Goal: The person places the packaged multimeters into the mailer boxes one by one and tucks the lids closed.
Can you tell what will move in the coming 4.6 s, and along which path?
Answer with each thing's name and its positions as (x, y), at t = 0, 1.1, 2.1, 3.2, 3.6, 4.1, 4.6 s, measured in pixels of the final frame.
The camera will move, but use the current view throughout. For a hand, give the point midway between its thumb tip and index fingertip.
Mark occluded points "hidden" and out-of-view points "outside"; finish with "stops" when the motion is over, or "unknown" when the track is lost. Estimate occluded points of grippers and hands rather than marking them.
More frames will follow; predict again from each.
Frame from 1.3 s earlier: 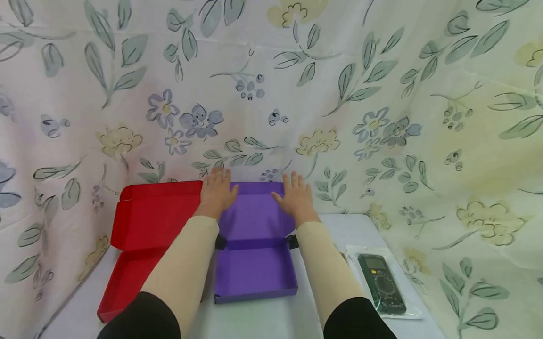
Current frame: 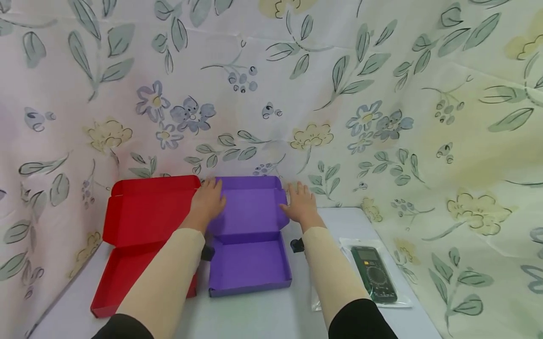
left hand: (219, 188) (221, 208) (222, 223) (210, 243) (211, 247) (209, 250) (209, 253)
right hand: (284, 194) (294, 210) (301, 229) (305, 243) (309, 243) (317, 246) (326, 257)

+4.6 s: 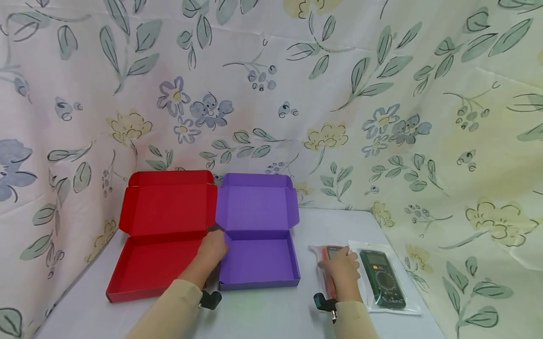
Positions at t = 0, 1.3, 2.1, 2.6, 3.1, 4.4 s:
red multimeter in plastic bag: (337, 275) (339, 273) (338, 271) (335, 270) (332, 266) (298, 254)
right hand: (336, 258) (339, 269) (337, 266) (334, 262) (329, 257) (292, 252)

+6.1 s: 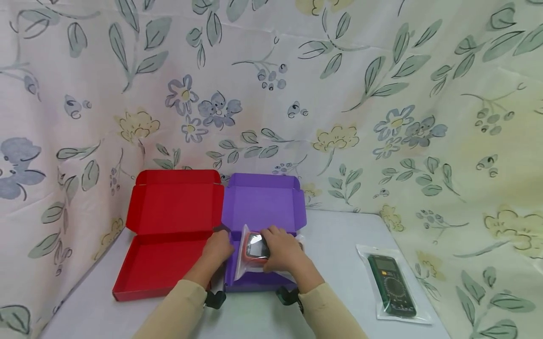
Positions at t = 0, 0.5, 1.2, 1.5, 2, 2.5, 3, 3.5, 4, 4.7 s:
left hand: (227, 249) (227, 247) (226, 248) (226, 248) (227, 247) (226, 248) (227, 246) (227, 247) (228, 248) (227, 237)
right hand: (261, 253) (257, 254) (253, 256) (252, 257) (251, 257) (252, 259) (251, 260) (252, 261) (252, 259) (246, 256)

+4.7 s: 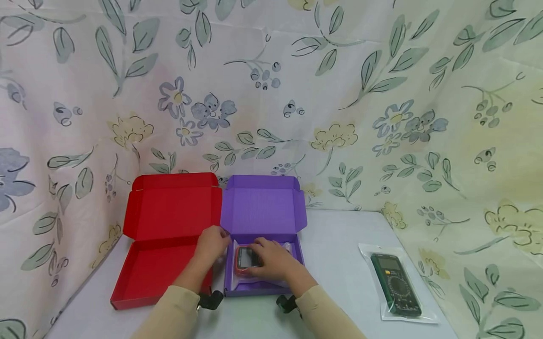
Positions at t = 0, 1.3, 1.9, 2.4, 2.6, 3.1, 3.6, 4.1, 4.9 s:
left hand: (225, 241) (226, 219) (229, 219) (228, 216) (228, 215) (228, 214) (230, 212) (231, 214) (228, 216)
right hand: (245, 260) (299, 217) (299, 219) (298, 220) (298, 220) (298, 219) (299, 216) (299, 211) (304, 212)

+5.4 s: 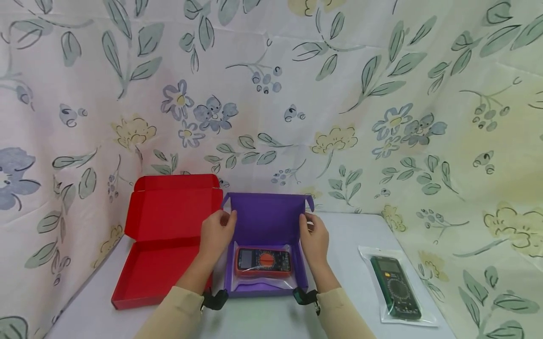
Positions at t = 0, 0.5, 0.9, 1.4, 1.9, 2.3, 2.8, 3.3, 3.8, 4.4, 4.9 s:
purple mailer box: (266, 243) (266, 246) (266, 249) (266, 257) (266, 263) (266, 265) (265, 268) stops
left hand: (232, 218) (225, 228) (221, 230) (218, 235) (224, 241) (226, 254) (225, 263) (226, 266) (226, 269) (225, 268) (227, 276)
right hand: (302, 216) (305, 229) (310, 235) (316, 234) (312, 240) (304, 250) (302, 260) (301, 262) (301, 264) (302, 266) (305, 273)

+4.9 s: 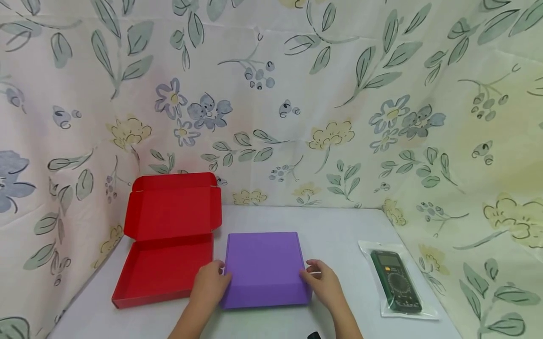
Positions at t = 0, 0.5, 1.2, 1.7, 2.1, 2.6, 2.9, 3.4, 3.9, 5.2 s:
left hand: (225, 274) (225, 288) (224, 294) (224, 295) (225, 297) (226, 298) (225, 299) (229, 292) (232, 298) (231, 297)
right hand: (303, 269) (304, 285) (304, 286) (305, 287) (305, 286) (305, 285) (306, 284) (300, 279) (299, 285) (299, 285)

